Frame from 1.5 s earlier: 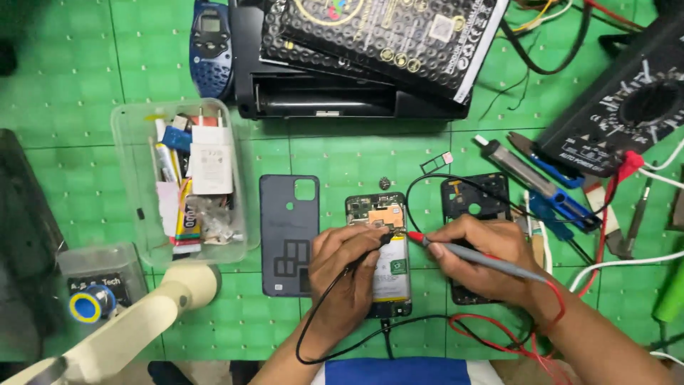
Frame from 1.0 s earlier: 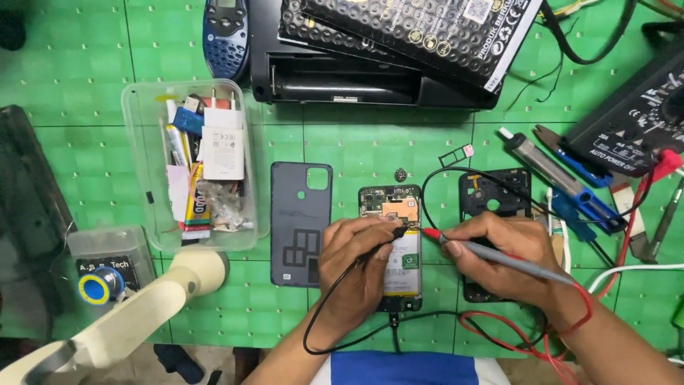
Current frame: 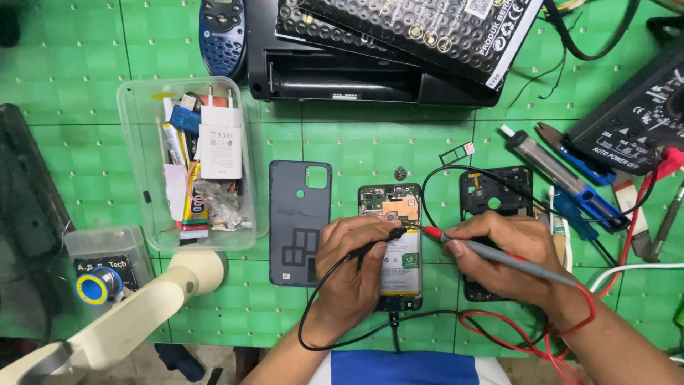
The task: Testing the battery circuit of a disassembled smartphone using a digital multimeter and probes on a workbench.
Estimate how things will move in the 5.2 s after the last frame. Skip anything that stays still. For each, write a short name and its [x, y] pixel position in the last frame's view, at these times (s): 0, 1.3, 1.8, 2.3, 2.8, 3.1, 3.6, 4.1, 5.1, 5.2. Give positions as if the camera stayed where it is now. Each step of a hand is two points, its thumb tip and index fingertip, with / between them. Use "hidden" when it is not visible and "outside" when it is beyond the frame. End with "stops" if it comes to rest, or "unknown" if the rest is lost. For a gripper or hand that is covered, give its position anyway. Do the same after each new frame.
grey and red multimeter probe: [500, 257] [497, 256] [498, 254] [496, 253] [500, 254] [499, 254] [498, 253] [500, 248] stops
right hand: [452, 246]/[454, 233] [450, 246]/[449, 233] [451, 242]/[450, 233] [454, 242]/[450, 235] [452, 243]/[452, 233] [453, 243]/[451, 234] [450, 242]/[453, 232] [452, 235]/[453, 226] stops

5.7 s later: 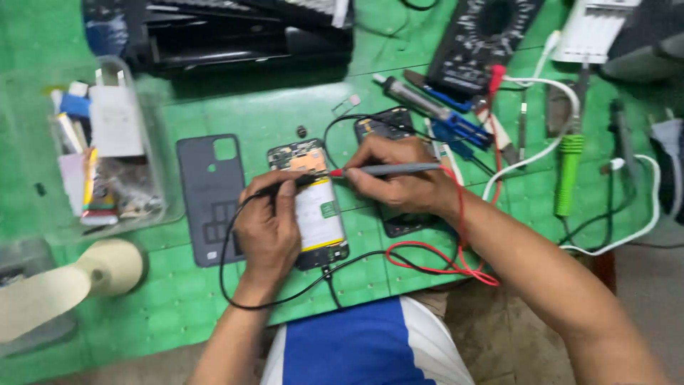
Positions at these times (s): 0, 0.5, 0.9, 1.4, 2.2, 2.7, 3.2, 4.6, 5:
grey and red multimeter probe: [386, 170] [387, 170] [386, 171] [387, 171] [387, 171] [388, 170] [390, 171] [395, 170] [399, 173]
left hand: [286, 182]/[297, 178] [289, 181]/[296, 182] [288, 186]/[298, 180] [283, 182]/[285, 179] [286, 179]/[285, 177] [287, 180]/[284, 176] [284, 181]/[283, 179] [287, 178]/[296, 169] [283, 174]/[293, 166]
right hand: [350, 170]/[348, 167] [352, 170]/[351, 169] [353, 173]/[354, 173] [359, 176]/[361, 179] [361, 176]/[361, 176] [362, 175]/[364, 175] [362, 175]/[365, 177] [359, 173]/[358, 168] [360, 176]/[361, 171]

